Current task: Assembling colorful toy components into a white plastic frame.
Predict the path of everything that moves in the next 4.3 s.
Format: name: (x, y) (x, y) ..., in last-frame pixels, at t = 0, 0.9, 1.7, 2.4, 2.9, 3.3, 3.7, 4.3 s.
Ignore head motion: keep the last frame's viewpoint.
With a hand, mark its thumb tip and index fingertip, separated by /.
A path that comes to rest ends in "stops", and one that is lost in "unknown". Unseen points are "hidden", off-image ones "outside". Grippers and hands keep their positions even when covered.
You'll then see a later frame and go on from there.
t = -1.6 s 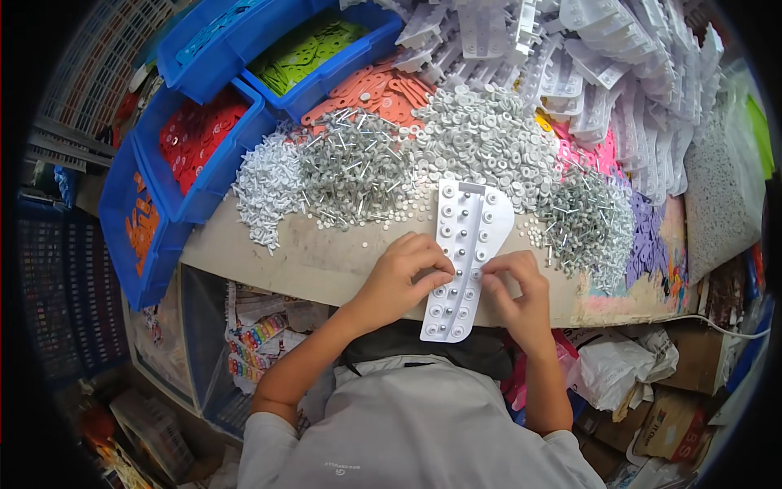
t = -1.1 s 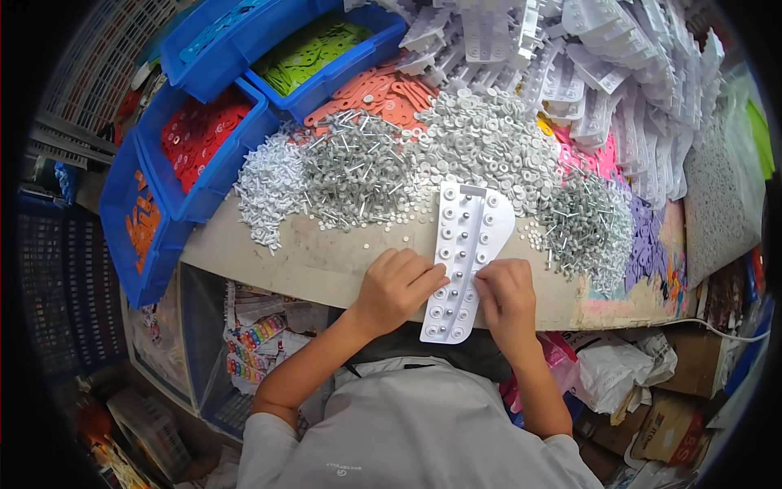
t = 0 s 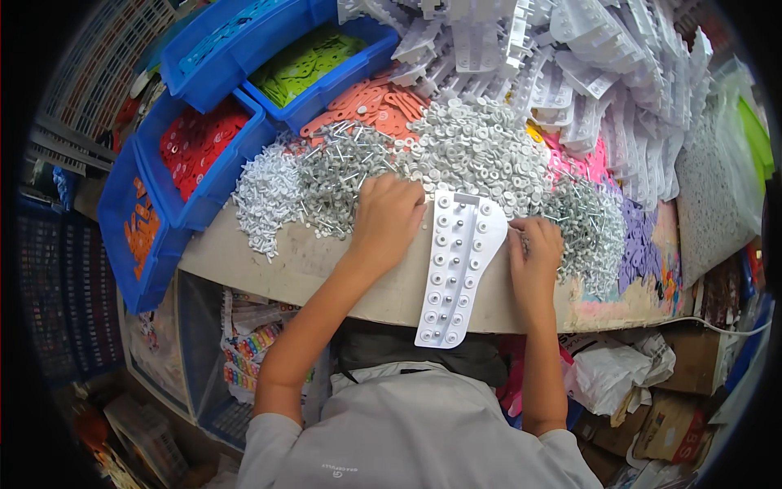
left hand: (422, 209)/(422, 200) (437, 301)/(435, 294) (426, 260)/(424, 253) (418, 185)/(419, 179) (419, 250)/(420, 241) (432, 322)/(433, 316) (433, 325)/(433, 315) (426, 186)/(428, 180)
right hand: (515, 238)/(518, 229) (487, 292)/(488, 285) (468, 306)/(468, 297) (525, 235)/(526, 228) (523, 253)/(525, 245) (467, 322)/(466, 318) (459, 324)/(462, 317) (517, 262)/(518, 258)

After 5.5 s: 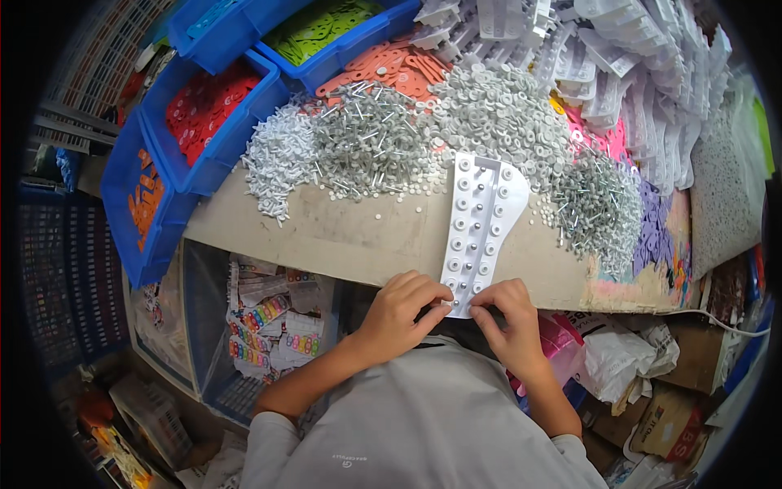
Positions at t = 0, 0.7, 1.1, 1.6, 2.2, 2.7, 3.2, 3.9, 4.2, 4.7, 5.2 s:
white plastic xylophone frame: (475, 235) (477, 235) (474, 256) (474, 256) (474, 256) (474, 256) (474, 256) (471, 238) stops
red xylophone key: hidden hidden hidden hidden hidden (424, 196) (479, 188) stops
orange xylophone key: hidden hidden hidden hidden hidden hidden (145, 147) (491, 173) (489, 171) (483, 171) (483, 171)
left hand: (445, 309)/(444, 303) (447, 315)/(447, 305) (402, 252)/(400, 247) (410, 248)/(407, 235) (148, 181)/(150, 176) (181, 168)/(174, 176) (151, 145)/(151, 137) (479, 173)/(470, 168) (478, 168)/(476, 144) outside (258, 7)/(249, 11)
right hand: (476, 312)/(479, 307) (472, 312)/(476, 304) (492, 295)/(494, 290) (235, 133)/(227, 126) (214, 116)/(222, 105) (446, 198)/(451, 195) (496, 191)/(501, 186) (483, 191)/(515, 153) (481, 191)/(514, 153) (477, 176)/(491, 150) (348, 30)/(343, 21)

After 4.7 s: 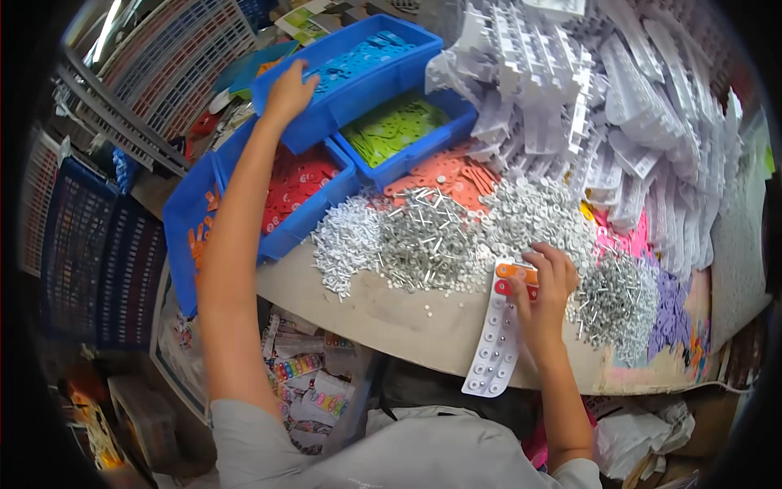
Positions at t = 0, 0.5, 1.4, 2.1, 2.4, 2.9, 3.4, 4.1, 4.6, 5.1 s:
blue xylophone key: hidden hidden (306, 62) (501, 283) (515, 300) stops
green xylophone key: hidden hidden (496, 180) (507, 321) stops
yellow xylophone key: hidden hidden hidden hidden hidden hidden hidden (588, 210) (559, 325) (549, 338)
left hand: (320, 76)/(309, 62) (339, 91)/(330, 91) (312, 61)/(307, 60) (479, 285)/(478, 285) (493, 293)/(488, 289) (503, 300)/(497, 297) (457, 192)/(446, 191) (469, 194)/(463, 194) (468, 305)/(474, 295) (480, 320)/(489, 308)
right hand: (515, 278)/(528, 257) (418, 133)/(414, 123) (496, 169)/(490, 146) (514, 322)/(518, 321) (511, 322)/(528, 304) (507, 323)/(538, 295) (541, 305)/(558, 288) (594, 216)/(597, 217) (575, 326)/(569, 324) (552, 347)/(560, 337)

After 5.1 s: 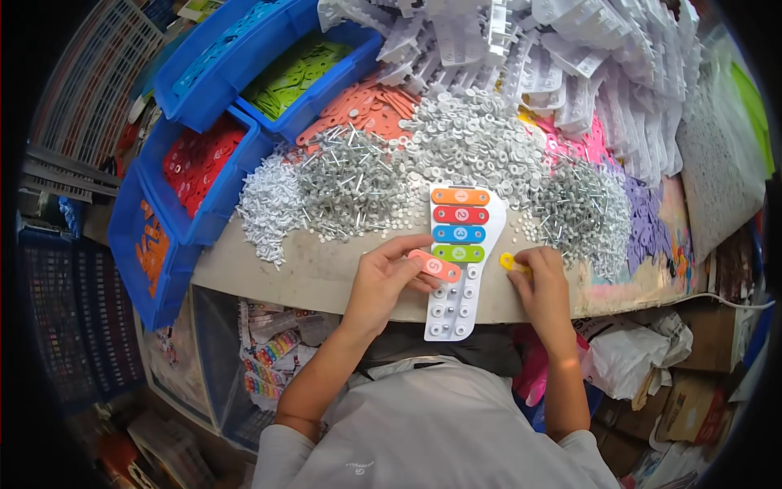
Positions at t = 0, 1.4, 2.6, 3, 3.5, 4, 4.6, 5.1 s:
salmon xylophone key: (435, 267) (459, 268) stops
yellow xylophone key: (513, 263) (453, 290) stops
pink xylophone key: hidden hidden hidden hidden hidden (461, 330) (452, 331) (456, 310)
left hand: (425, 258)/(433, 243) (443, 291)/(428, 257) (415, 283)/(410, 270) (416, 281)/(411, 269) (407, 286)/(407, 275) (450, 320)/(465, 312) (429, 318)/(420, 290) (436, 307)/(424, 274)
right hand: (519, 272)/(525, 260) (471, 285)/(476, 288) (590, 155)/(599, 152) (584, 151)/(593, 151) (615, 183)/(619, 195) (466, 347)/(485, 338) (463, 332)/(463, 324) (463, 307)/(475, 303)

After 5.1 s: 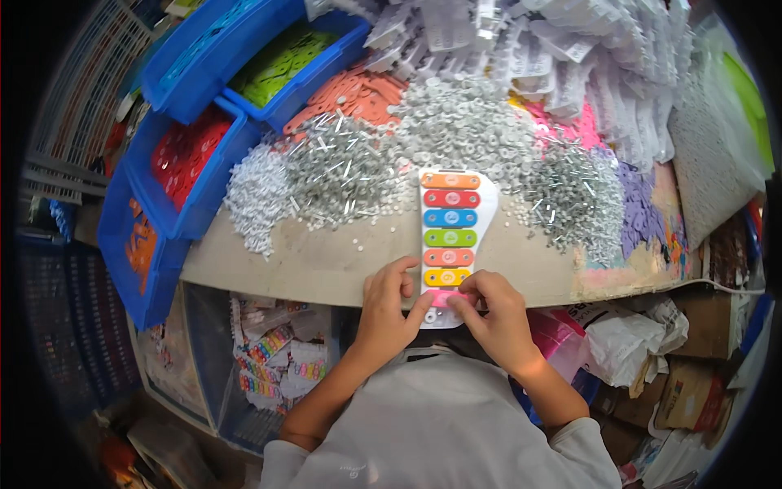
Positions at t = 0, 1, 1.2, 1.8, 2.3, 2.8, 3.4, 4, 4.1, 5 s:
purple xylophone key: hidden hidden hidden hidden (629, 167) (452, 310) (442, 308) stops
left hand: (427, 297)/(414, 263) (430, 333)/(419, 290) (430, 324)/(417, 284) (409, 309)/(396, 274) (401, 299)/(391, 270) (445, 320)/(438, 318) (429, 302)/(414, 290) (436, 303)/(422, 296) (435, 303)/(422, 296) (269, 225)/(273, 221)
right hand: (454, 296)/(466, 291) (616, 170)/(619, 165) (609, 169)/(613, 167) (609, 168)/(611, 166) (628, 161)/(633, 160) (454, 328)/(457, 300) (457, 310)/(460, 301) (465, 305)/(479, 306) (467, 305)/(482, 305) (585, 244)/(589, 241)

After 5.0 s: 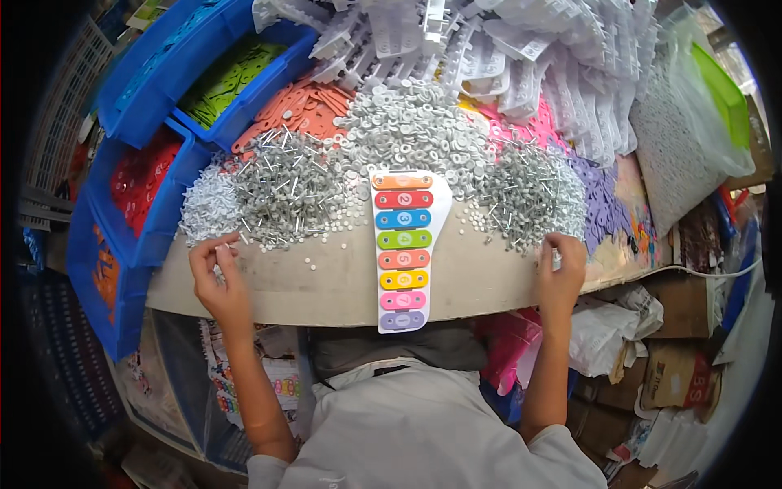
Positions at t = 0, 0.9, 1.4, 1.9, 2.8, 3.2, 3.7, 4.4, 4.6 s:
white plastic xylophone frame: (404, 249) (404, 249) (404, 249) (405, 248) (420, 243) (408, 249) stops
left hand: (223, 246)/(228, 242) (342, 246)/(349, 238) (384, 168)/(390, 170) (388, 169)/(388, 174) (405, 171)/(393, 183) (363, 193)/(354, 192) (255, 235)/(251, 229) (316, 248)/(309, 244) (354, 250)/(346, 248)
right hand: (548, 244)/(552, 240) (557, 242)/(558, 245) (449, 174)/(451, 171) (437, 177)/(441, 173) (437, 174)/(455, 176) (513, 180)/(519, 183) (561, 232)/(563, 227) (489, 263)/(485, 253) (484, 267)/(475, 255)

